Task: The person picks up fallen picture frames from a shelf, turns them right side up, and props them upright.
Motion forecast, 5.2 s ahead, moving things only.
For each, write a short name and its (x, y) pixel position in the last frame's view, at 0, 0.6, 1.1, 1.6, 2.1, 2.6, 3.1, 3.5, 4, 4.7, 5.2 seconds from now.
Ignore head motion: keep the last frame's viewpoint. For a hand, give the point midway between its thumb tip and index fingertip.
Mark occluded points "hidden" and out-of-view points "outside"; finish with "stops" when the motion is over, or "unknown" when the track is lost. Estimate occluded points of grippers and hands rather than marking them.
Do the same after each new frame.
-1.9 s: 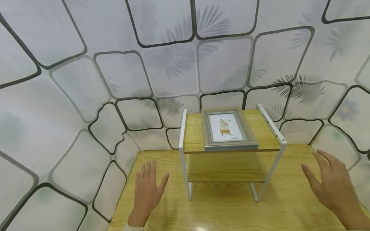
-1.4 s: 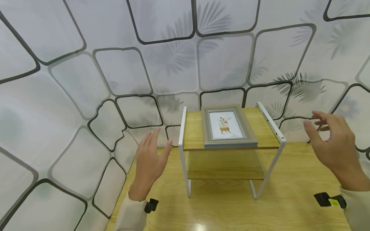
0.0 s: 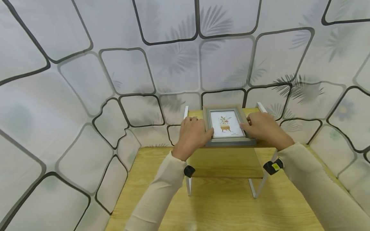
silver picture frame with potted plant print: (227, 125) (227, 122) (226, 115) (227, 107) (227, 101) (229, 102) (230, 102) (230, 102) (230, 102) (232, 103) (234, 102)
left hand: (206, 133) (209, 129) (208, 118) (205, 112) (205, 110) (205, 109) (206, 111) (206, 112) (206, 112) (209, 114) (216, 117)
right hand: (244, 128) (244, 124) (244, 114) (247, 107) (248, 104) (249, 103) (250, 104) (252, 97) (225, 77) (216, 78) (217, 81)

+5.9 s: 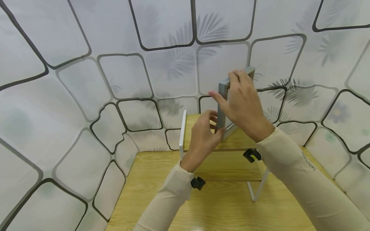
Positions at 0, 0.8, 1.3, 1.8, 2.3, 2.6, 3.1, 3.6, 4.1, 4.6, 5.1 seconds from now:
silver picture frame with potted plant print: (234, 104) (236, 106) (238, 107) (241, 107) (242, 107) (241, 107) (236, 108) (229, 110) (227, 111) (227, 111) (225, 108)
left hand: (222, 121) (219, 127) (228, 131) (233, 129) (234, 130) (229, 129) (216, 127) (209, 129) (208, 132) (208, 126) (227, 125)
right hand: (219, 85) (229, 83) (233, 83) (237, 82) (238, 82) (237, 82) (225, 84) (212, 87) (208, 88) (211, 81) (216, 66)

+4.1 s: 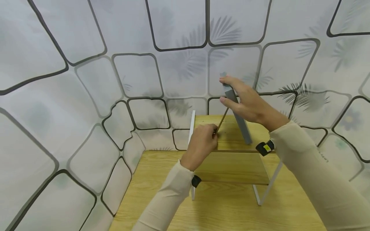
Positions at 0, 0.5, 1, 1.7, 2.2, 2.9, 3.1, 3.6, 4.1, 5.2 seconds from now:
left hand: (217, 133) (218, 126) (238, 126) (243, 127) (240, 126) (234, 125) (232, 125) (227, 124) (223, 120) (216, 117)
right hand: (220, 89) (224, 82) (229, 68) (222, 74) (225, 73) (232, 73) (234, 74) (239, 74) (242, 75) (246, 75)

